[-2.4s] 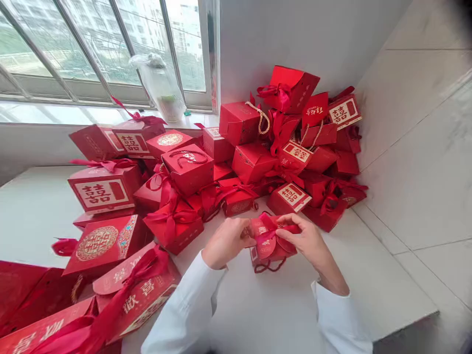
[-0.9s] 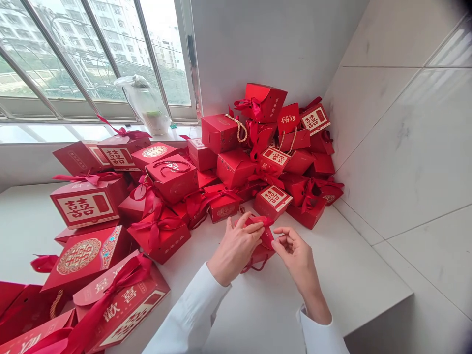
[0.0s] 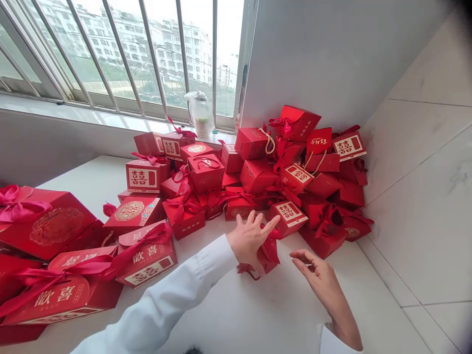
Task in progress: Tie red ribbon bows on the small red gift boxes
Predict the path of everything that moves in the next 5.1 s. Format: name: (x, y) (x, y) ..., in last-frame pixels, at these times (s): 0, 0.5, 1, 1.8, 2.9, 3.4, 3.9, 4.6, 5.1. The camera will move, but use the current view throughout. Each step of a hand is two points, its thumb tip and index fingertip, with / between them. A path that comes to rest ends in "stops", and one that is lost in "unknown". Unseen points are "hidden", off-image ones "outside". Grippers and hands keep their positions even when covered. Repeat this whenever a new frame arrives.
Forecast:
small red gift box with ribbon bow and cord handles: (264, 254) (259, 251) (260, 248) (263, 240) stops
left hand: (269, 274)/(279, 217) (256, 228)/(252, 218) (258, 224)/(258, 226) (256, 222)/(251, 217) (250, 228)/(247, 228) (250, 242)/(248, 247) (246, 238)/(244, 242) (248, 224)/(256, 229) (249, 220)/(258, 220)
right hand: (293, 258)/(290, 259) (278, 230)/(279, 225) (275, 231)/(276, 222) (279, 226)/(287, 217) (258, 224)/(262, 226) (262, 218)/(265, 224) (285, 220)/(285, 219) (278, 242)/(280, 251) (279, 242)/(283, 256)

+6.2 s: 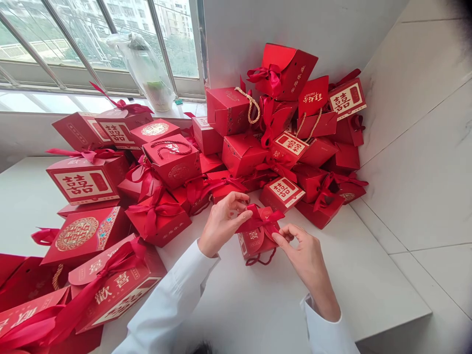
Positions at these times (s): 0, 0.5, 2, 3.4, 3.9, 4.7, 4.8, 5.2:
left hand: (253, 210)/(250, 202) (266, 207)/(262, 206) (254, 208)/(250, 214) (252, 208)/(258, 206) (262, 214)/(265, 216) (248, 246)/(243, 253) (247, 246)/(241, 256) (249, 219)/(254, 210)
right hand: (275, 232)/(283, 245) (276, 234)/(282, 246) (277, 239)/(285, 257) (289, 218)/(284, 212) (274, 207)/(273, 206) (279, 235)/(280, 226) (282, 233)/(285, 223) (269, 225)/(261, 218)

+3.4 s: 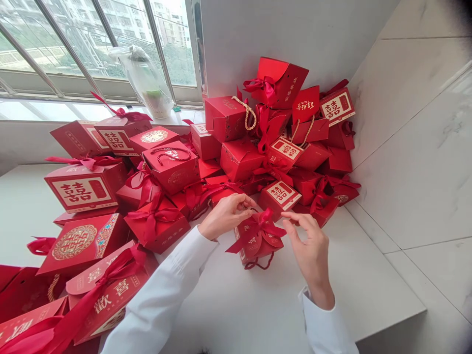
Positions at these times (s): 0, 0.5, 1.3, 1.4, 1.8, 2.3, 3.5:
left hand: (251, 212)/(256, 210) (261, 218)/(263, 220) (247, 250)/(243, 257) (247, 250)/(241, 260) (248, 223)/(252, 214) (249, 218)/(247, 222) (254, 267)/(244, 216)
right hand: (286, 221)/(281, 215) (272, 211)/(270, 210) (278, 238)/(278, 229) (280, 236)/(282, 226) (267, 229)/(259, 222) (261, 226)/(256, 226) (271, 261)/(273, 245)

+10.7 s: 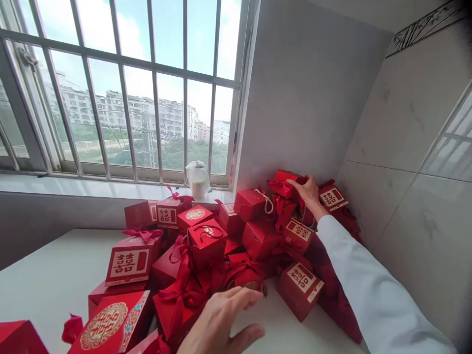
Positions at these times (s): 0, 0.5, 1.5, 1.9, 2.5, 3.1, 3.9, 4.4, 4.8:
red tapered gift box with ribbon and gold emblem: (289, 186) (287, 319) (273, 328) (275, 326) (274, 331) (265, 327) (276, 331) (267, 326) (271, 330)
left hand: (259, 336)/(260, 302) outside/(258, 273) (264, 308)/(261, 292) (265, 298)/(261, 296) (252, 316)/(254, 328) (205, 270)/(206, 275) unknown
right hand: (287, 177)/(304, 174) (327, 321)/(309, 306) (285, 321)/(285, 309) (294, 320)/(298, 331) (307, 325)/(313, 340) (370, 343)/outside (384, 294)/(395, 291) (371, 333)/(372, 328) (284, 317)/(282, 322)

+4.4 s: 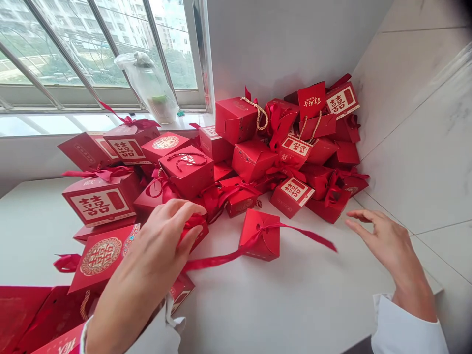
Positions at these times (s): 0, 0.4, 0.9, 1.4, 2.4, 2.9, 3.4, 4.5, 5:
left hand: (199, 223)/(205, 222) (256, 233)/(247, 240) (253, 231)/(249, 238) (252, 236)/(250, 243) (258, 232)/(260, 237) (258, 224)/(258, 231) (260, 222)/(259, 229) (260, 230)/(259, 233) (253, 225)/(261, 223)
right hand: (345, 219)/(346, 215) (273, 223)/(272, 226) (270, 228)/(272, 237) (279, 222)/(273, 221) (273, 230)/(270, 236) (273, 230)/(272, 235) (276, 225)/(271, 226) (273, 222)/(271, 227) (272, 219)/(271, 223)

